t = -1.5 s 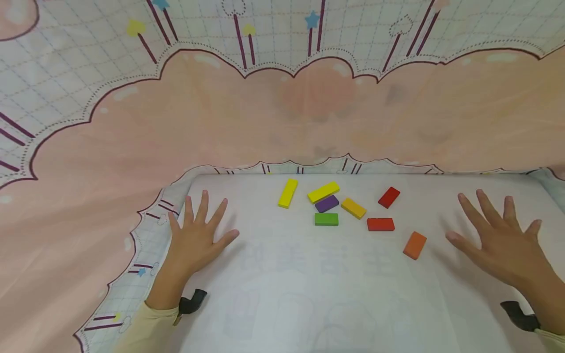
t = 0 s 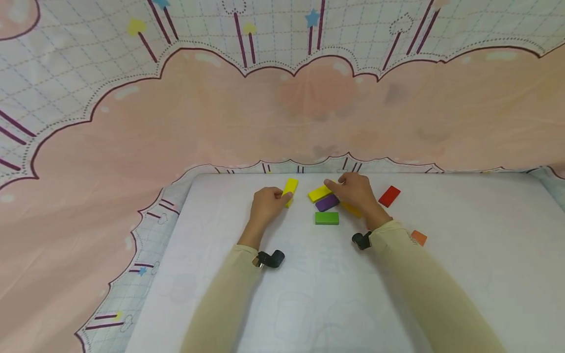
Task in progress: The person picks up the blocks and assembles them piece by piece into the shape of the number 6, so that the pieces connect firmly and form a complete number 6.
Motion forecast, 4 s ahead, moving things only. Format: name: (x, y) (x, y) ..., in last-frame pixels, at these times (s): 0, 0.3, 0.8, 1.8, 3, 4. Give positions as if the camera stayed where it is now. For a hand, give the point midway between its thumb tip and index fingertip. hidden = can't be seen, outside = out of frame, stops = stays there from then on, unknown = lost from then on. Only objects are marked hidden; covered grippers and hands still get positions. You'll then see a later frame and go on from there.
long yellow block: (289, 191) (289, 191) (289, 196) (277, 239) (285, 239) hidden
long yellow block: (321, 192) (323, 191) (321, 190) (292, 210) (299, 203) (294, 204)
purple block: (327, 203) (327, 203) (327, 203) (332, 201) (342, 194) (344, 192)
left hand: (281, 194) (281, 195) (281, 200) (273, 231) (276, 236) unknown
right hand: (327, 185) (324, 189) (320, 186) (294, 197) (298, 202) (292, 201)

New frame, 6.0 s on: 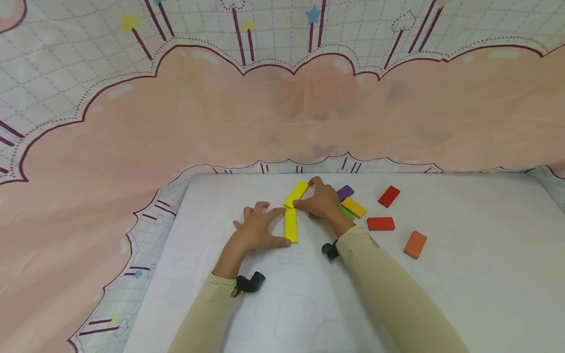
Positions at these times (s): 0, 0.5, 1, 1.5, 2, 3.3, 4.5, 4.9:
green block: (347, 214) (347, 214) (347, 214) (347, 214) (342, 214) (340, 221) (327, 235) (320, 237)
left hand: (281, 225) (282, 226) (279, 213) stops
right hand: (296, 194) (297, 194) (303, 188) (329, 202) (340, 212) (335, 221) (321, 226) (314, 231)

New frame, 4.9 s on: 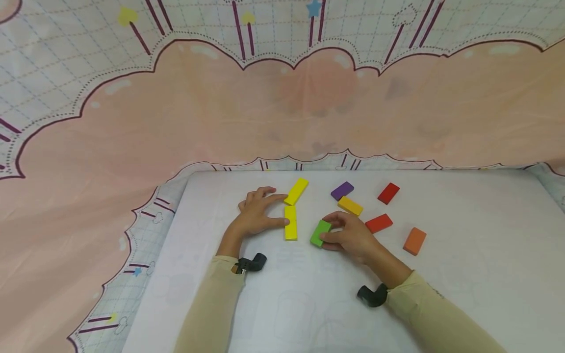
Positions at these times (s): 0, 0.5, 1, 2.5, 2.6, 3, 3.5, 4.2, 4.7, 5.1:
green block: (320, 233) (314, 233) (310, 236) stops
right hand: (314, 228) (309, 230) (306, 233) stops

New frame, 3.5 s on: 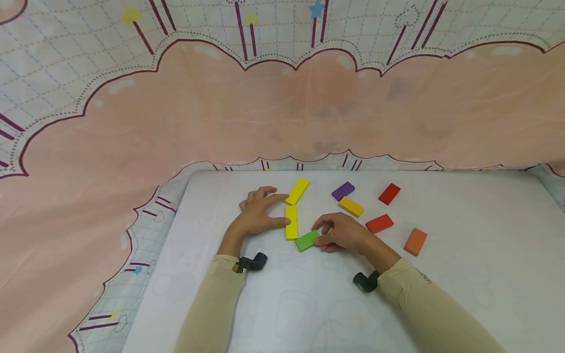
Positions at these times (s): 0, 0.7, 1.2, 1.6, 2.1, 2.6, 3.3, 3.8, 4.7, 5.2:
yellow-orange block: (351, 206) (351, 206) (351, 206) (350, 207) (351, 207) (350, 208) (349, 210) (343, 219) (335, 233) (335, 233)

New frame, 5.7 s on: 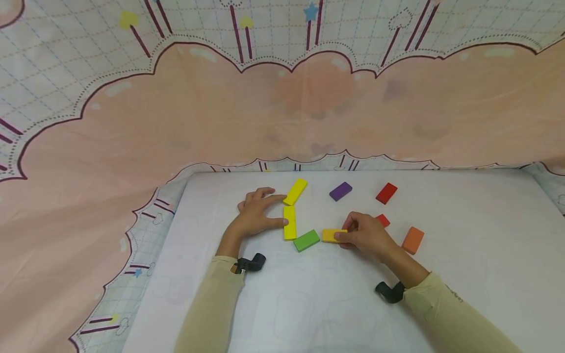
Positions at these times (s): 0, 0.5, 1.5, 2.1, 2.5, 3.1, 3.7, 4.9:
red block: (382, 221) (382, 221) (382, 221) (382, 221) (382, 221) (376, 226) (371, 230) (377, 227)
right hand: (333, 234) (329, 235) (327, 236) (327, 237) (327, 237) (339, 224) (361, 216) (371, 226)

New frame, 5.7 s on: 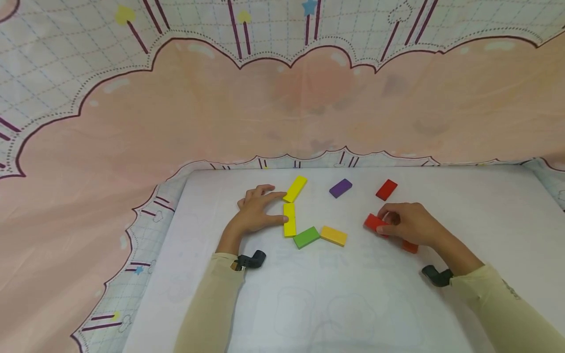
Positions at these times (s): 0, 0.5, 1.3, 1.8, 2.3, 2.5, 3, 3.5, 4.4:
red block: (376, 226) (369, 234) (359, 250) stops
right hand: (370, 226) (359, 231) (349, 246) (348, 248) (346, 252) (346, 250) (346, 249) (350, 253) (351, 253)

